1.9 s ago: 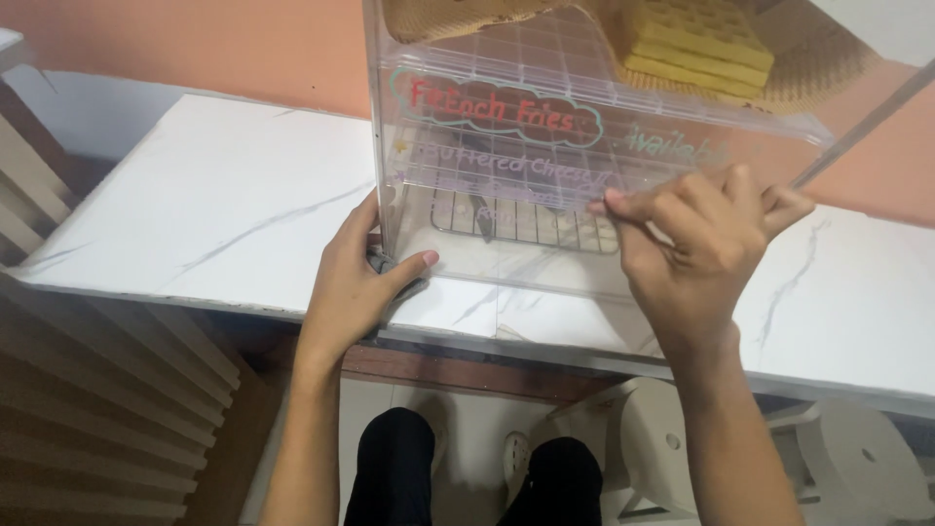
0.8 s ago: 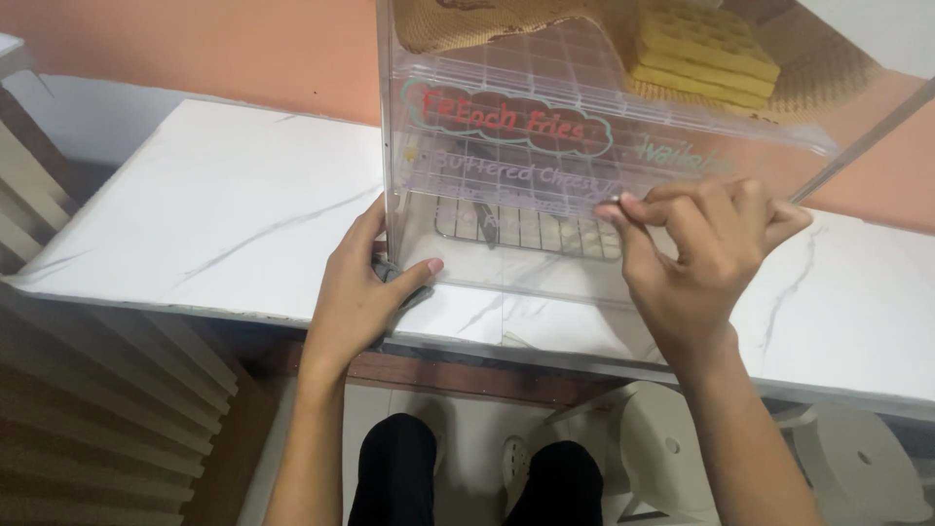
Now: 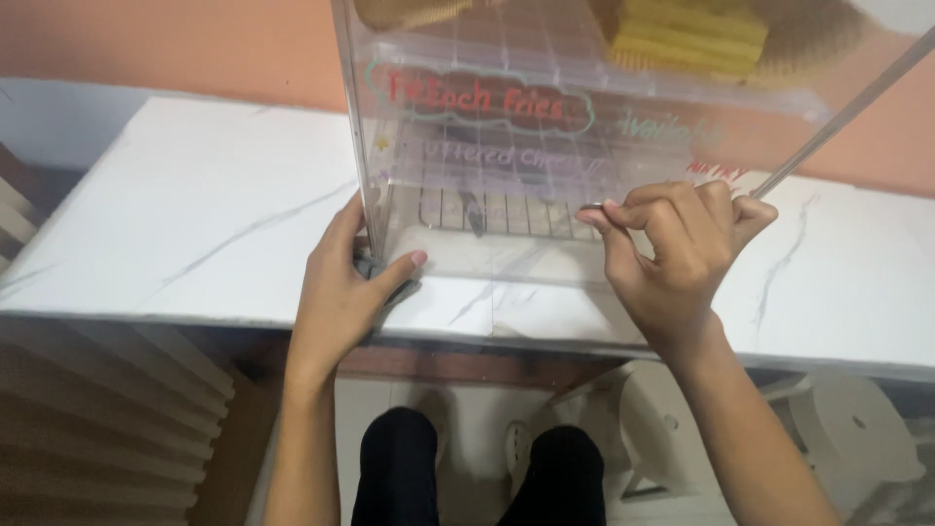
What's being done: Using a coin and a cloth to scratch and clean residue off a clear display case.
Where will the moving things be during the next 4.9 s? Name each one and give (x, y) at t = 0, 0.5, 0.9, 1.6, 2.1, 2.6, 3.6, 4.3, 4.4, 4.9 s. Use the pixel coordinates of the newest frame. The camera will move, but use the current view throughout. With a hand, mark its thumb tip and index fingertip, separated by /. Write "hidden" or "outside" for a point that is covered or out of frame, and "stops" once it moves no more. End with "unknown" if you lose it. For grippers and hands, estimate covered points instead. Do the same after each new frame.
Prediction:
small silver coin: (592, 206) (596, 218) (609, 193) (605, 207) (548, 265) (505, 314) (543, 292) (545, 289) (543, 289) hidden
gray cloth: (380, 278) (382, 281) (380, 281) (383, 276) (380, 265) (374, 273) (390, 285) (538, 254) (559, 226) (644, 219)
left hand: (423, 262)/(375, 188) (423, 263)/(373, 190) (425, 265)/(376, 190) (424, 259)/(376, 187) (426, 250)/(379, 185) (427, 252)/(376, 200) (349, 291)/(348, 255) (550, 270)/(555, 246) (576, 227)/(585, 198) (620, 219)/(631, 194)
right hand: (592, 206)/(623, 225) (611, 222)/(625, 239) (612, 201)/(624, 215) (629, 200)/(637, 227) (607, 238)/(586, 246) (511, 321)/(509, 307) (536, 302)/(544, 291) (542, 296)/(550, 283) (541, 295)/(549, 284) (544, 300)/(559, 283)

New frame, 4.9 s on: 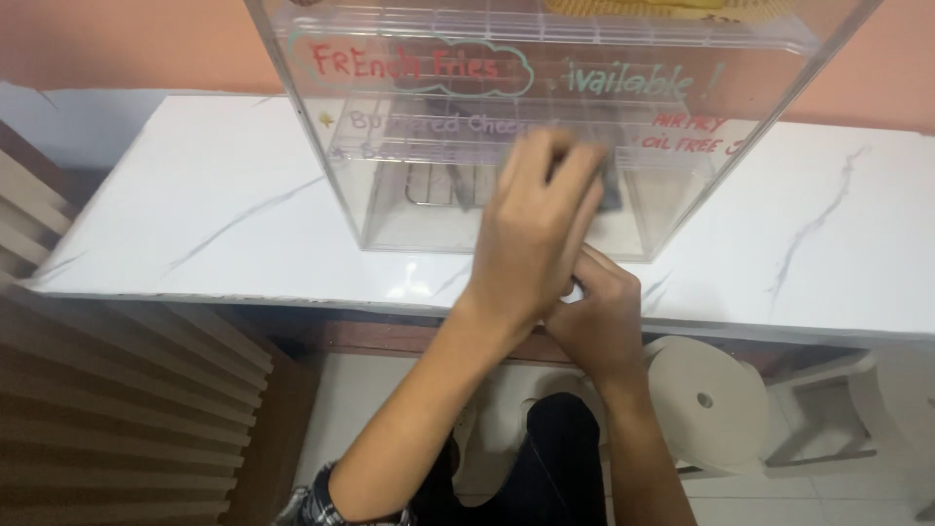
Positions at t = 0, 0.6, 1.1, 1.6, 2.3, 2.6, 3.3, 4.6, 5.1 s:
gray cloth: (592, 183) (403, 216) (382, 232) (334, 246) stops
left hand: (594, 187)/(600, 159) (415, 212)/(398, 188) (374, 214)/(374, 201) (472, 116)/(495, 78) (693, 85)/(804, 113) (671, 182)/(764, 229) (638, 206)/(713, 171) (654, 159)/(771, 200) (605, 272)/(706, 269)
right hand: (536, 277)/(550, 259) (531, 274)/(541, 267) (534, 269)/(543, 265) (533, 272)/(542, 264) (532, 276)/(542, 271) (535, 279)/(547, 275) (529, 277)/(538, 269) (534, 280)/(545, 272) (549, 283)/(557, 278)

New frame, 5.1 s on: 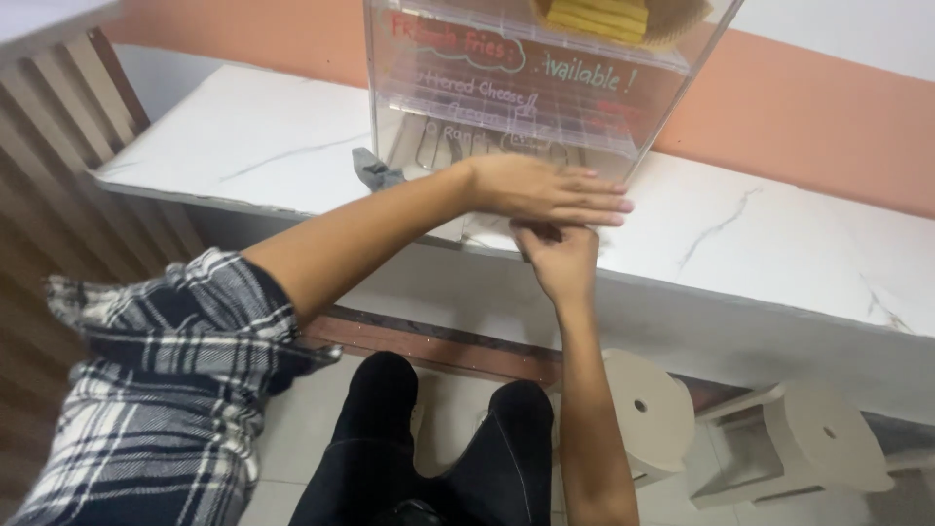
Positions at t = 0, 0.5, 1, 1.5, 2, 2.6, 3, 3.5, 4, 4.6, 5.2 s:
small silver coin: (516, 214) (516, 209) (557, 84) (535, 106) (562, 102) (550, 108) (549, 105) (557, 121) (546, 157) (560, 108) (553, 150)
left hand: (557, 227)/(624, 215) (544, 152)/(562, 80) (522, 222)/(551, 182) (514, 220)/(534, 188) (522, 237)/(538, 214) (522, 247)/(534, 227) (519, 248)/(532, 228) (516, 250)/(532, 231) (523, 248)/(536, 230) (529, 245)/(543, 231) (533, 248)/(547, 230)
right hand: (517, 225)/(522, 224) (512, 212)/(517, 207) (553, 87)/(573, 86) (552, 98)/(567, 97) (565, 102)/(576, 105) (553, 111)/(566, 114) (545, 113)/(559, 116) (551, 129)/(567, 133) (561, 154)/(569, 156) (570, 118)/(574, 110) (572, 148)/(576, 147)

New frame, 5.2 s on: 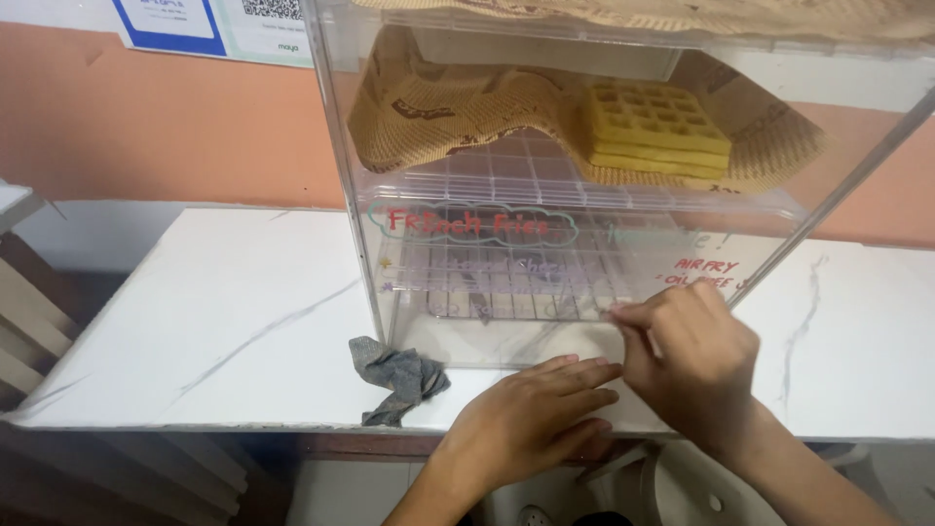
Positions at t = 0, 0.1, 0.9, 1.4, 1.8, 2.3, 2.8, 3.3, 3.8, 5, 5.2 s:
small silver coin: (609, 310) (636, 289) (579, 314) (588, 300) (610, 287) (599, 289) (595, 291) (606, 291) (607, 282) (669, 364) (625, 369)
left hand: (596, 434)/(607, 399) (595, 434)/(608, 400) (592, 427)/(602, 387) (588, 434)/(599, 397) (590, 431)/(602, 396) (588, 430)/(604, 394) (586, 430)/(602, 394) (587, 427)/(606, 396) (592, 422)/(610, 392) (595, 418)/(605, 389) (595, 413)/(600, 388)
right hand: (632, 303)/(644, 312) (639, 299)/(655, 312) (599, 309)/(607, 307) (599, 297)/(620, 298) (607, 295)/(637, 313) (601, 294)/(630, 308) (602, 296)/(633, 313) (606, 295)/(638, 306) (604, 290)/(639, 300) (692, 364)/(675, 377) (642, 360)/(635, 375)

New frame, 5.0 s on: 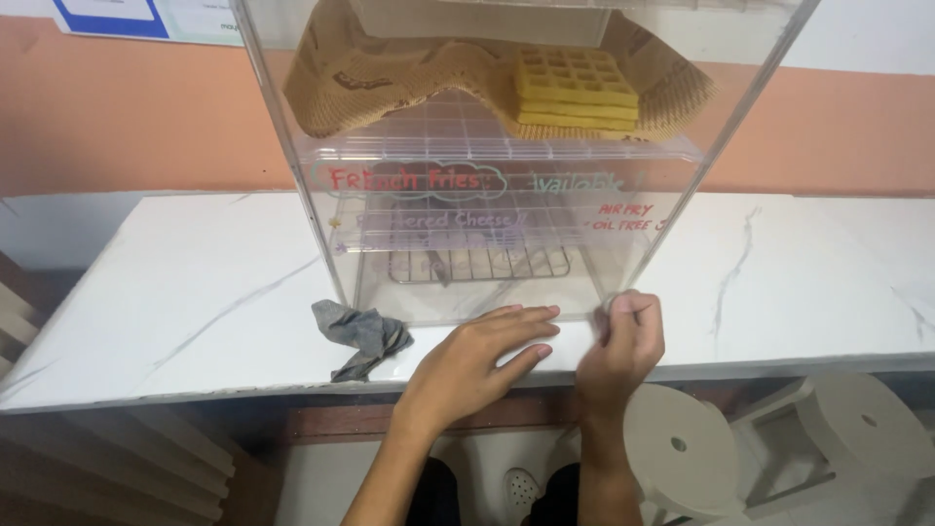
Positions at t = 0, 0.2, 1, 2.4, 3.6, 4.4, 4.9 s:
small silver coin: (611, 302) (576, 313) hidden (545, 259) (553, 259) (575, 282) (558, 252)
left hand: (545, 352)/(554, 328) (545, 348)/(550, 328) (547, 270)/(516, 252) (498, 304)/(487, 292) (507, 305)/(497, 295) (541, 231)/(510, 220) (526, 252)/(506, 248)
right hand: (630, 300)/(616, 313) (590, 303)/(585, 318) (556, 298)/(565, 319) (534, 257)/(555, 276) (547, 262)/(570, 285) (587, 278)/(580, 293) (548, 253)/(567, 250)

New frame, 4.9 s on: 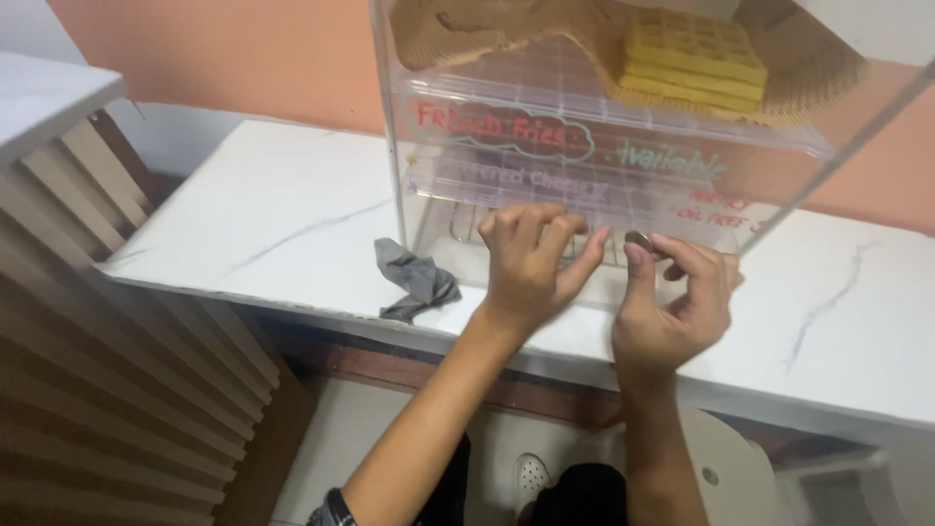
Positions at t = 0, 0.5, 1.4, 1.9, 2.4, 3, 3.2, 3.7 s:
small silver coin: (638, 241) (608, 211) (655, 197) (654, 191) (653, 191) (613, 205) (609, 208) (629, 196)
left hand: (603, 236)/(584, 227) (584, 237)/(575, 236) (574, 245)/(567, 248) stops
right hand: (628, 240)/(649, 240) (609, 213)/(631, 233) (642, 205)/(661, 233) (644, 207)/(664, 229) (648, 202)/(676, 230) (615, 210)/(643, 237) (618, 210)/(643, 238) (618, 205)/(645, 229)

